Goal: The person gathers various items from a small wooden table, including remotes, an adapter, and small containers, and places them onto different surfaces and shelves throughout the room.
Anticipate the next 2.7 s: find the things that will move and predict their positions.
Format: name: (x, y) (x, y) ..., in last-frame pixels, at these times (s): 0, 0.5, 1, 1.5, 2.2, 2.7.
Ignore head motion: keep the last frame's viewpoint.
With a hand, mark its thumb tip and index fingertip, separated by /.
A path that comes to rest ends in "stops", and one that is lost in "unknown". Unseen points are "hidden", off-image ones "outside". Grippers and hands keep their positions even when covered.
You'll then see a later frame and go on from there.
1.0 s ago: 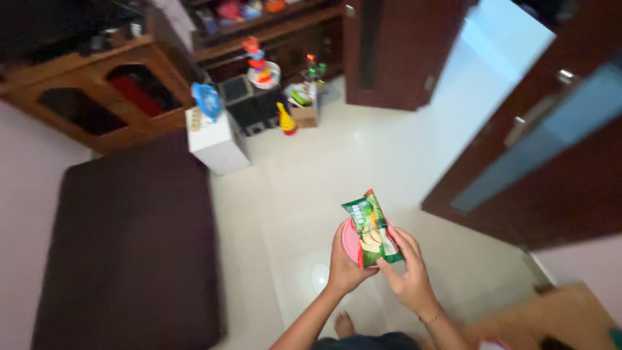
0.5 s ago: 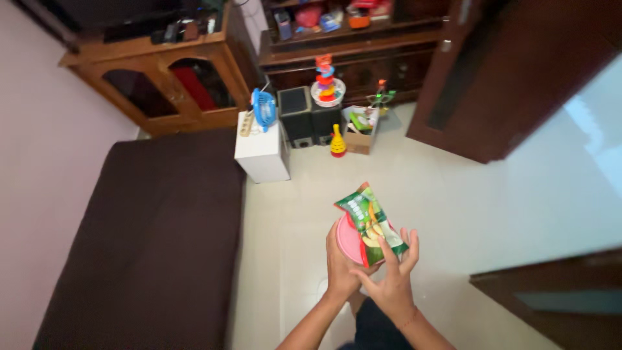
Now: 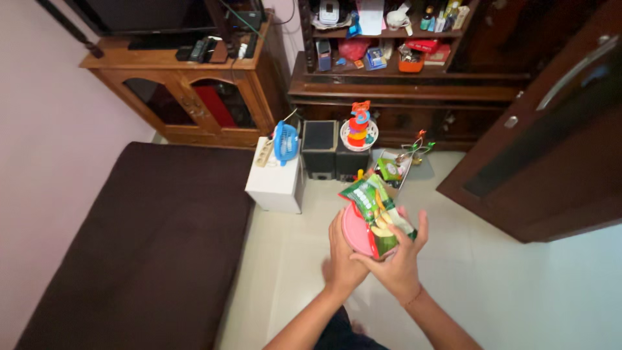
clear jar with pink lid: (362, 231) (433, 68) outside outside outside outside
green snack packet: (377, 214) (459, 32) outside outside outside outside
left hand: (386, 250)/(344, 210) (433, 104)/(413, 51) outside outside outside outside
right hand: (353, 255)/(396, 222) (426, 97)/(479, 49) outside outside outside outside

